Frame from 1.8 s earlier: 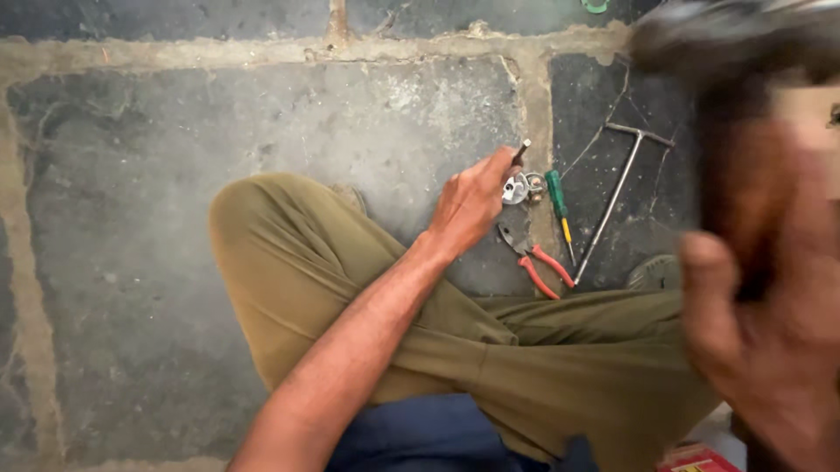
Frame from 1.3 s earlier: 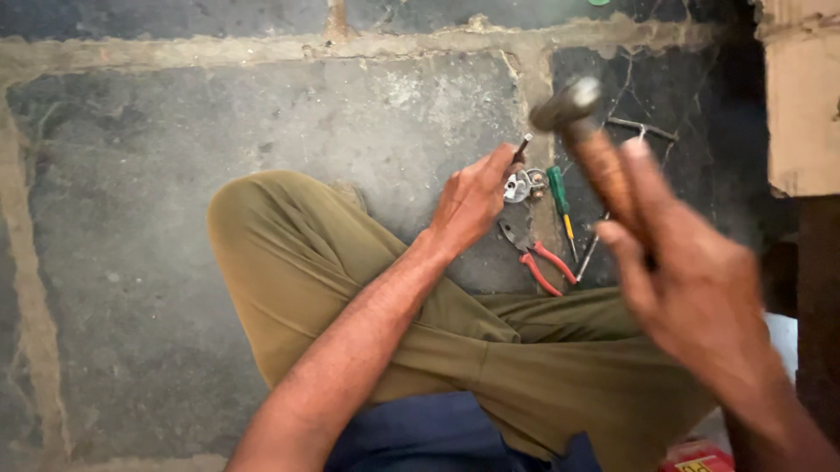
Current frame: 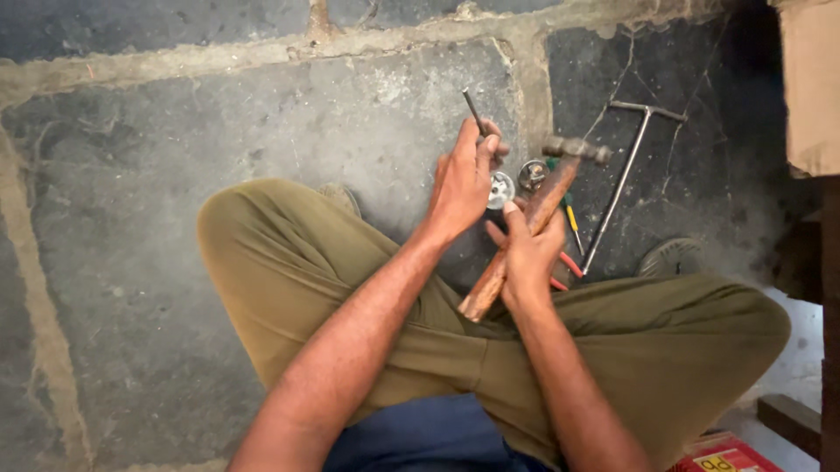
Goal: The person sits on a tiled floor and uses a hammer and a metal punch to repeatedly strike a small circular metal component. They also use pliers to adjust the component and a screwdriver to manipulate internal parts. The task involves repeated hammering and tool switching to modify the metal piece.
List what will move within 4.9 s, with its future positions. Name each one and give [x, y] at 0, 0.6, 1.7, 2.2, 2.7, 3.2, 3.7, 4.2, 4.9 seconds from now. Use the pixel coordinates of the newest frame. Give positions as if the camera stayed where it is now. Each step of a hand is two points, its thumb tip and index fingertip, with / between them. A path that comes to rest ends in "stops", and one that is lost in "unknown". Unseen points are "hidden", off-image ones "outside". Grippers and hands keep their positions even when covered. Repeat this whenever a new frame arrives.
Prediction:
ball-peen hammer with wooden handle: [535, 220] [606, 229] [660, 217] [628, 253] [635, 245] [701, 224] [803, 248] [821, 278] [650, 250]
thin dark metal punch: [478, 121] [501, 142] [495, 162] [494, 167] [496, 174] [507, 180] [506, 180] [507, 179] [472, 122]
left hand: [492, 137]/[495, 132] [503, 158]/[507, 154] [498, 176]/[495, 166] [498, 182]/[493, 174] [492, 188]/[491, 178] [494, 191]/[499, 182] [493, 191]/[496, 185] [494, 188]/[493, 185] [478, 143]/[487, 152]
right hand: [510, 207]/[527, 198] [585, 215]/[582, 217] [640, 229]/[631, 219] [606, 283]/[650, 231] [619, 279]/[675, 224] [676, 263]/[728, 190] [715, 274]/[774, 207] [714, 242]/[720, 211] [649, 254]/[652, 218]

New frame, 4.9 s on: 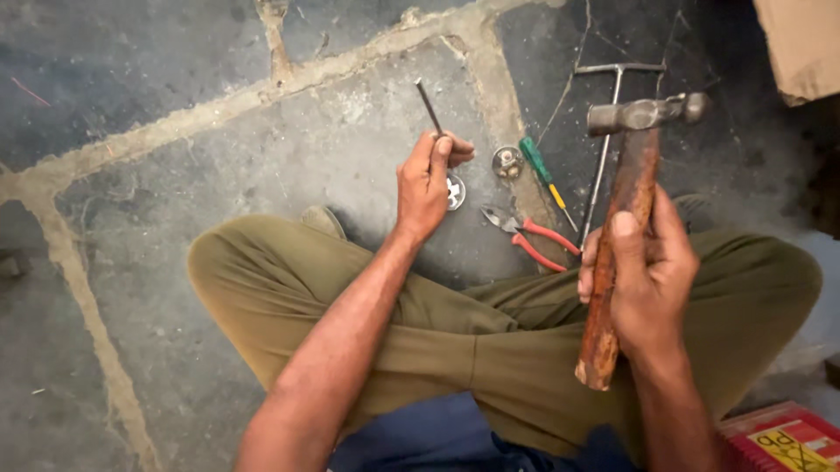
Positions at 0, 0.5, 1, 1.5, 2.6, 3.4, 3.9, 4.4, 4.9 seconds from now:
ball-peen hammer with wooden handle: [627, 216] [628, 216] [620, 211] [559, 185] [726, 139] [588, 213] [585, 222] [729, 130] [749, 85]
thin dark metal punch: [434, 121] [458, 139] [457, 149] [472, 158] [478, 153] [410, 106] [449, 126] [465, 142] [472, 139]
left hand: [444, 140]/[458, 146] [460, 154]/[469, 153] [460, 161]/[465, 156] [463, 175]/[467, 163] [467, 170]/[469, 164] [422, 130]/[442, 130] [447, 143]/[460, 141] [459, 155]/[463, 147] [462, 156]/[468, 148]
right hand: [624, 221]/[628, 182] [621, 224]/[626, 181] [609, 216]/[618, 166] [556, 217]/[572, 135] [652, 158]/[670, 76] [602, 198]/[585, 170] [596, 206]/[587, 173] [669, 173]/[694, 112] [634, 110]/[636, 43]

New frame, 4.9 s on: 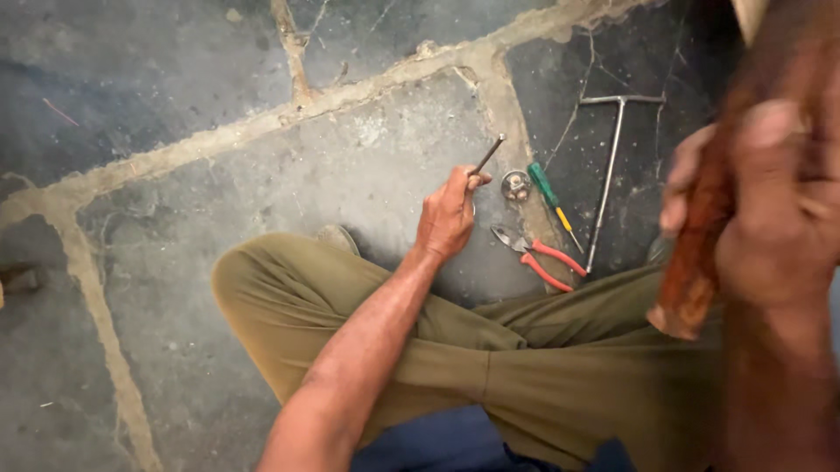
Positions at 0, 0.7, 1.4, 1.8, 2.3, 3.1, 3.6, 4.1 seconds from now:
ball-peen hammer with wooden handle: [742, 131] [599, 233] [592, 214] [618, 180] [574, 207] [602, 214] [617, 203] [609, 200]
thin dark metal punch: [480, 164] [428, 136] [467, 163] [481, 170] [480, 171] [488, 171] [489, 167] [485, 163]
left hand: [471, 180]/[477, 172] [438, 156]/[450, 155] [472, 179]/[470, 172] [476, 188]/[478, 172] [474, 188]/[478, 174] [470, 191]/[481, 175] [469, 190]/[481, 176] [472, 179]/[477, 167]
right hand: [639, 150]/[639, 89] [608, 205]/[593, 212] [589, 206]/[589, 175] [596, 180]/[615, 112] [569, 213]/[568, 153] [595, 199]/[598, 142] [601, 181]/[601, 134] [613, 185]/[605, 145]

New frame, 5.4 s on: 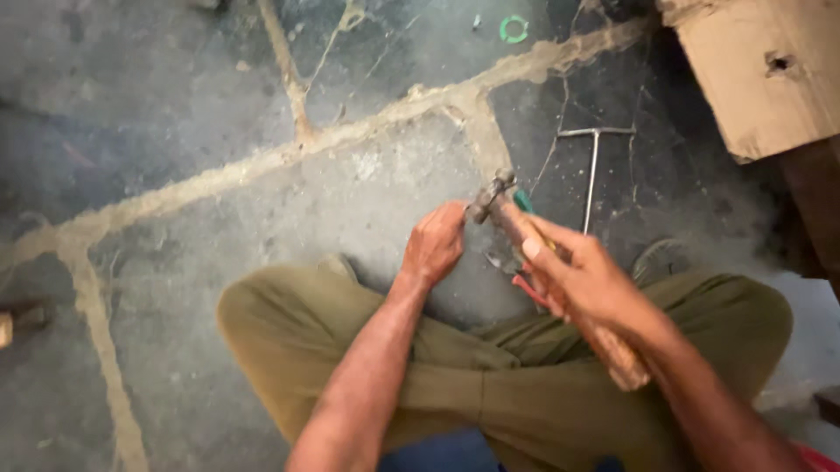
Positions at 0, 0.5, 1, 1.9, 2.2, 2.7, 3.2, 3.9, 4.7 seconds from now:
ball-peen hammer with wooden handle: [545, 262] [575, 232] [567, 197] stops
thin dark metal punch: [467, 207] [478, 196] [409, 169] [541, 248] [538, 242] [501, 234] [476, 226] [493, 231] [472, 221]
left hand: [460, 219]/[464, 213] [461, 210]/[462, 205] [415, 196]/[420, 190] [434, 273]/[446, 209] [452, 278]/[445, 227] [458, 277]/[450, 223] [467, 237]/[471, 210] [451, 244]/[458, 212] [463, 234]/[467, 222]
right hand: [529, 233]/[518, 206] [570, 203]/[563, 190] [558, 208]/[583, 178] [543, 242]/[539, 243] [533, 235]/[533, 237] [490, 230]/[493, 226] [467, 227]/[472, 221] [489, 227]/[486, 224] [464, 231]/[467, 219]

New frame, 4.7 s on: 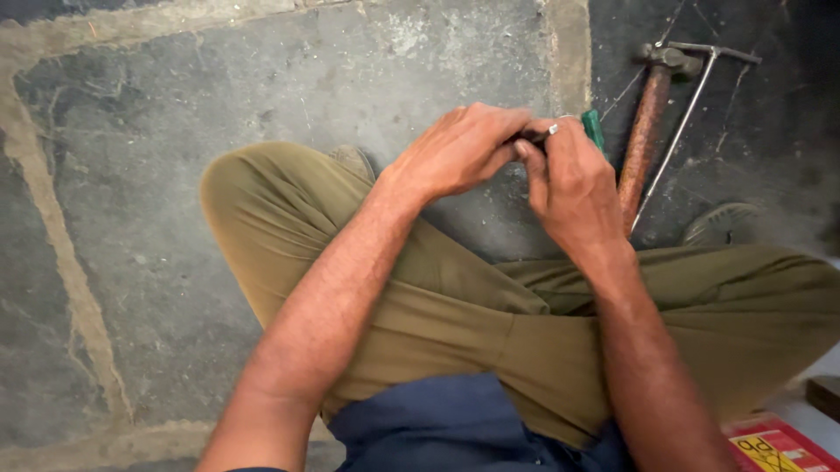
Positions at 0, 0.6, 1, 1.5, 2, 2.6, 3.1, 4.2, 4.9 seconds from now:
ball-peen hammer with wooden handle: [644, 134] [637, 139] [638, 134] [697, 152] [635, 223] [694, 220] [694, 208] [649, 216] outside
thin dark metal punch: [535, 134] [509, 111] [508, 114] [525, 132] [525, 141] [534, 138] [524, 126] [527, 134] [531, 139]
left hand: [518, 149]/[527, 134] [514, 134]/[508, 116] [515, 138]/[506, 122] [515, 152]/[506, 140] [510, 147]/[516, 141] [512, 149]/[515, 142] [510, 142]/[512, 135] [516, 145]/[515, 138] [514, 148]/[520, 143]
right hand: [524, 144]/[533, 129] [617, 141]/[661, 124] [618, 139]/[650, 117] [661, 191]/[698, 145] [619, 253]/[671, 177] [678, 269]/[746, 206] [674, 246]/[735, 176] [639, 257]/[688, 187] [638, 276]/[678, 219]

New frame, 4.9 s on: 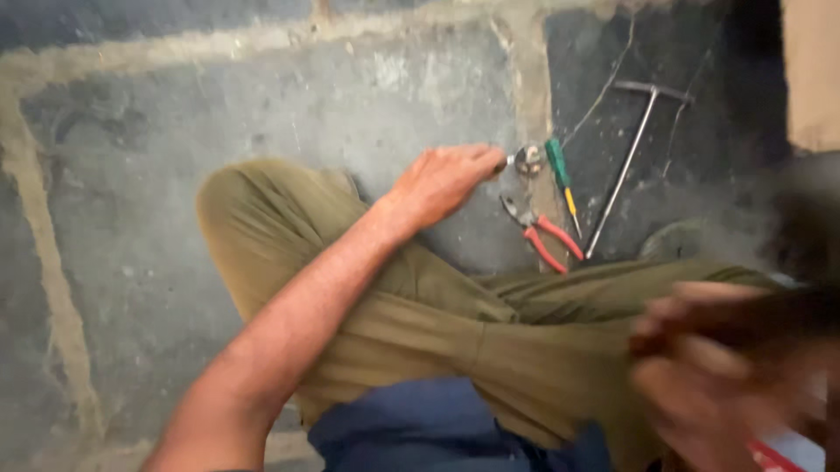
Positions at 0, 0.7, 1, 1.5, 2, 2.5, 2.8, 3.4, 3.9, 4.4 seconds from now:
ball-peen hammer with wooden handle: [774, 315] [560, 222] [663, 282] [577, 248] [628, 253] [617, 250] [591, 246] [568, 218] [563, 212] [575, 207]
thin dark metal punch: [501, 165] [504, 172] [504, 166] [497, 156] [484, 140] [489, 149] [502, 159] [499, 169] [504, 164] [508, 158]
left hand: [487, 173]/[492, 168] [485, 176]/[500, 166] [491, 172]/[494, 167] [473, 162]/[484, 156] [490, 161]/[486, 149] [492, 167]/[486, 157] [493, 170]/[489, 162] stops
right hand: [595, 284]/[625, 232] [573, 264]/[598, 197] [602, 277]/[655, 219] [589, 286]/[616, 221] [632, 283]/[644, 224] [620, 285]/[637, 224] [581, 279]/[624, 219] [569, 260]/[591, 191] [565, 251]/[589, 182] [573, 240]/[603, 170]

